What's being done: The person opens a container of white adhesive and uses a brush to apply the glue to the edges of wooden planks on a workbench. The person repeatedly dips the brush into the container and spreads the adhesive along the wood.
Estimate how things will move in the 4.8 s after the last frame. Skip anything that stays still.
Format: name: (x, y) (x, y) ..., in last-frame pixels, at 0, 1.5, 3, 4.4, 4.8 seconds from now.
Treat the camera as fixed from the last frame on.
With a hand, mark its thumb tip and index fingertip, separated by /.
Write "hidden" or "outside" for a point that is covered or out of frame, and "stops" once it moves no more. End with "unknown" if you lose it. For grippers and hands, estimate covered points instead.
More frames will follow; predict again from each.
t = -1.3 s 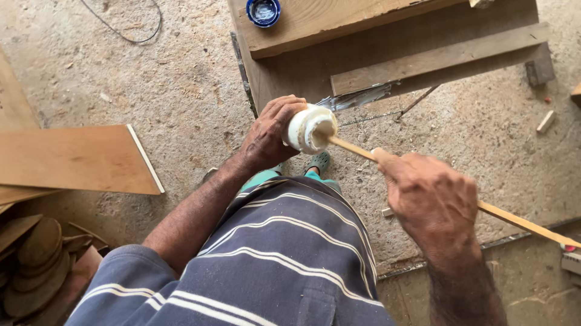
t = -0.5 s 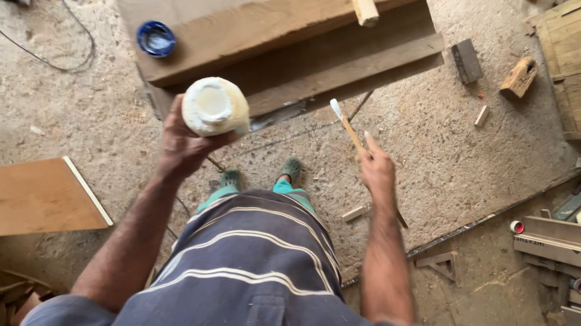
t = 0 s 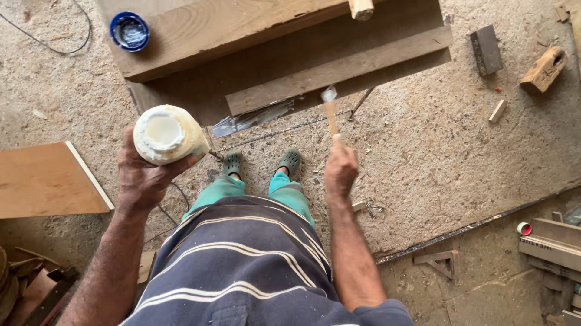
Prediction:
white glue jar: (170, 135) (150, 116) (142, 97) (140, 99) (194, 101)
long wooden glue stick: (339, 147) (309, 163) (310, 152) (342, 138) (333, 151)
left hand: (195, 158)/(162, 123) (173, 144)/(147, 100) (167, 129)/(132, 86) (165, 125)/(130, 86) (212, 131)/(187, 89)
right hand: (337, 142)/(340, 134) (312, 155)/(314, 147) (310, 130)/(311, 127) (343, 126)/(359, 115) (329, 148)/(336, 137)

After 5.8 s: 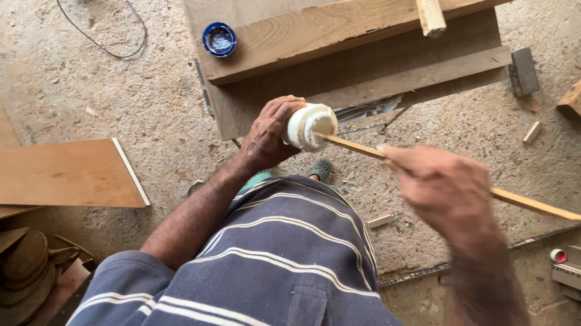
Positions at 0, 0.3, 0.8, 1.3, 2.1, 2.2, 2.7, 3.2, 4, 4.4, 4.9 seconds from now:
white glue jar: (310, 127) (312, 116) (363, 94) (335, 129) (338, 134) (341, 132) (346, 131) (351, 130) (341, 138) (351, 130) (346, 132)
long wooden glue stick: (445, 176) (416, 187) (479, 155) (503, 132) (497, 131) (495, 130) (467, 128) (468, 133) (487, 127) (466, 136) (455, 140)
left hand: (309, 146)/(306, 105) (315, 138)/(307, 100) (378, 126)/(356, 85) (356, 151)/(327, 119) (357, 156)/(328, 126) (360, 155)/(331, 124) (365, 154)/(338, 123) (369, 152)/(344, 121) (362, 158)/(333, 130) (368, 153)/(344, 122) (365, 152)/(341, 122)
right hand: (395, 162)/(388, 155) (407, 188)/(402, 174) (474, 149)/(474, 140) (501, 123)/(504, 113) (494, 128)/(500, 120) (493, 128)/(496, 121) (468, 130)/(474, 121) (463, 133)/(464, 125) (485, 129)/(489, 121) (457, 137)/(460, 129) (458, 142)/(457, 137)

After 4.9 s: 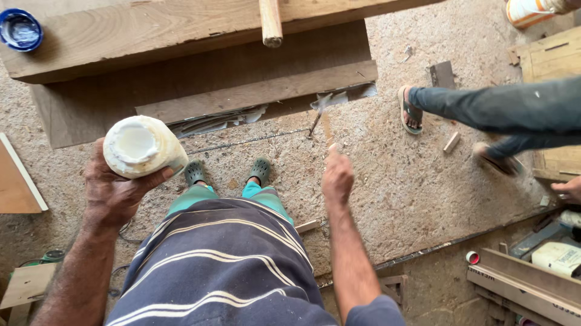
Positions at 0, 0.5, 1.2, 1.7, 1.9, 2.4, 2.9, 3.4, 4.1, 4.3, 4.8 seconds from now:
white glue jar: (143, 148) (140, 147) (139, 154) (140, 156) (141, 155) (141, 154) (141, 157) (144, 151) (131, 162) (135, 161) (138, 163)
long wooden glue stick: (334, 152) (332, 146) (317, 160) (353, 151) (359, 148) (356, 145) (362, 146) (358, 147) (391, 147) (388, 143) (361, 148)
left hand: (169, 170)/(140, 135) (167, 174)/(136, 140) (166, 178)/(135, 140) (166, 181)/(135, 146) (166, 179)/(135, 145) (168, 178)/(138, 145) (169, 181)/(140, 147) (170, 177)/(140, 142) (157, 185)/(128, 150) (160, 185)/(132, 150) (162, 185)/(134, 151)
right hand: (336, 154)/(337, 149) (327, 151)/(331, 141) (319, 158)/(319, 150) (347, 154)/(350, 144) (360, 145)/(359, 139) (352, 144)/(360, 135) (359, 152)/(366, 143) (353, 151)/(354, 148) (390, 136)/(392, 129) (384, 140)/(389, 131) (358, 146)/(363, 139)

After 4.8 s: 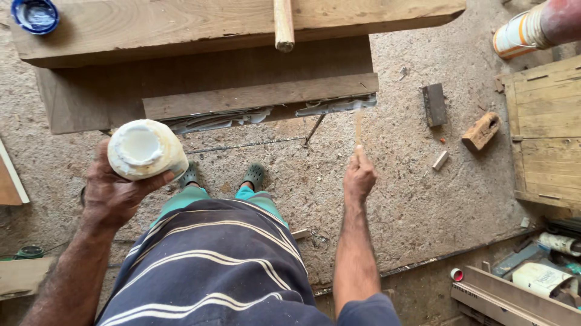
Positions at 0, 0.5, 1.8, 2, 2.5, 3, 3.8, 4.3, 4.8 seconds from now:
white glue jar: (145, 150) (157, 149) (127, 150) (104, 154) (81, 155) (90, 149) (106, 146) (109, 145) (113, 146)
long wooden glue stick: (359, 156) (331, 163) (302, 166) (274, 171) (259, 170) (284, 174) (294, 170) (305, 169) (303, 158)
left hand: (168, 174)/(142, 139) (179, 175)/(155, 140) (149, 181)/(122, 142) (128, 183)/(101, 144) (104, 185)/(77, 148) (116, 178)/(90, 140) (129, 176)/(108, 140) (131, 176)/(106, 138) (133, 174)/(110, 136)
right hand: (356, 154)/(361, 147) (326, 155)/(330, 146) (296, 164)/(299, 157) (274, 169)/(277, 160) (252, 175)/(254, 167) (293, 170)/(293, 164) (290, 171)/(293, 163) (303, 168)/(304, 158) (305, 159)/(309, 150)

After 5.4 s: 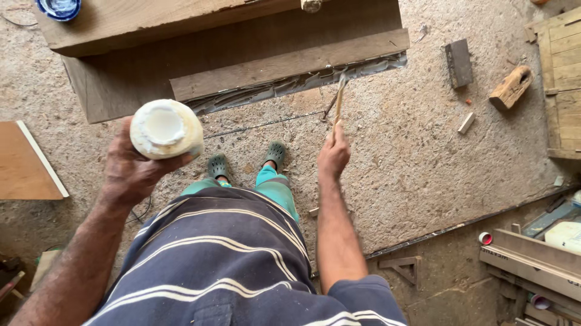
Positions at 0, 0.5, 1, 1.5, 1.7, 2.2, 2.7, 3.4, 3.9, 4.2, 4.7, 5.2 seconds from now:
white glue jar: (166, 129) (190, 123) (178, 112) (180, 108) (180, 106) (194, 104) (163, 117) (94, 141) (118, 131) (147, 142) (180, 132) (239, 116)
long wooden glue stick: (334, 134) (328, 128) (301, 171) (270, 164) (263, 162) (259, 167) (317, 146) (278, 102) (271, 163) (266, 201) (320, 194) (375, 162)
left hand: (186, 159)/(163, 122) (205, 150)/(174, 112) (196, 132)/(161, 96) (194, 130)/(154, 92) (193, 128)/(152, 88) (208, 126)/(180, 96) (181, 140)/(144, 110) (120, 164)/(76, 138) (132, 148)/(97, 112) (154, 161)/(126, 120) (189, 155)/(161, 114) (254, 143)/(232, 102)
right hand: (330, 136)/(338, 127) (327, 131)/(327, 113) (297, 166)/(288, 150) (265, 164)/(264, 141) (261, 166)/(260, 140) (260, 169)/(258, 144) (316, 136)/(321, 121) (274, 96)/(276, 97) (267, 162)/(262, 145) (237, 189)/(224, 170) (299, 189)/(296, 179) (376, 154)/(376, 144)

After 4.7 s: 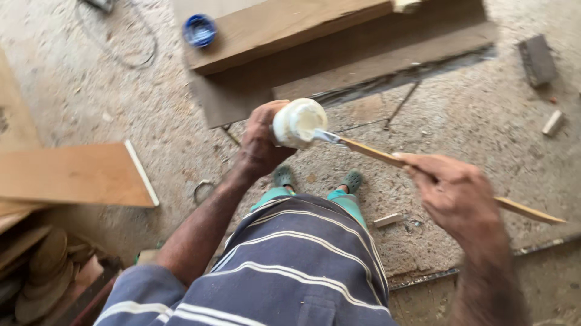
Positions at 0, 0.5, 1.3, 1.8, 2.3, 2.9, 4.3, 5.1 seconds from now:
white glue jar: (299, 124) (352, 107) (377, 115) (381, 118) (373, 125) (379, 97) (320, 38) (313, 32)
long wooden glue stick: (436, 176) (466, 158) (449, 113) (442, 120) (443, 113) (520, 141) (417, 130) (437, 112)
left hand: (302, 146)/(287, 108) (364, 131)/(345, 94) (387, 137)/(370, 98) (391, 140)/(373, 104) (386, 148)/(364, 110) (381, 118)/(375, 79) (331, 51)/(314, 30) (330, 47)/(305, 30)
right hand: (412, 172)/(406, 163) (468, 149)/(466, 140) (451, 103)/(445, 97) (440, 113)/(436, 106) (444, 108)/(437, 105) (503, 136)/(500, 125) (419, 120)/(421, 112) (440, 104)/(438, 95)

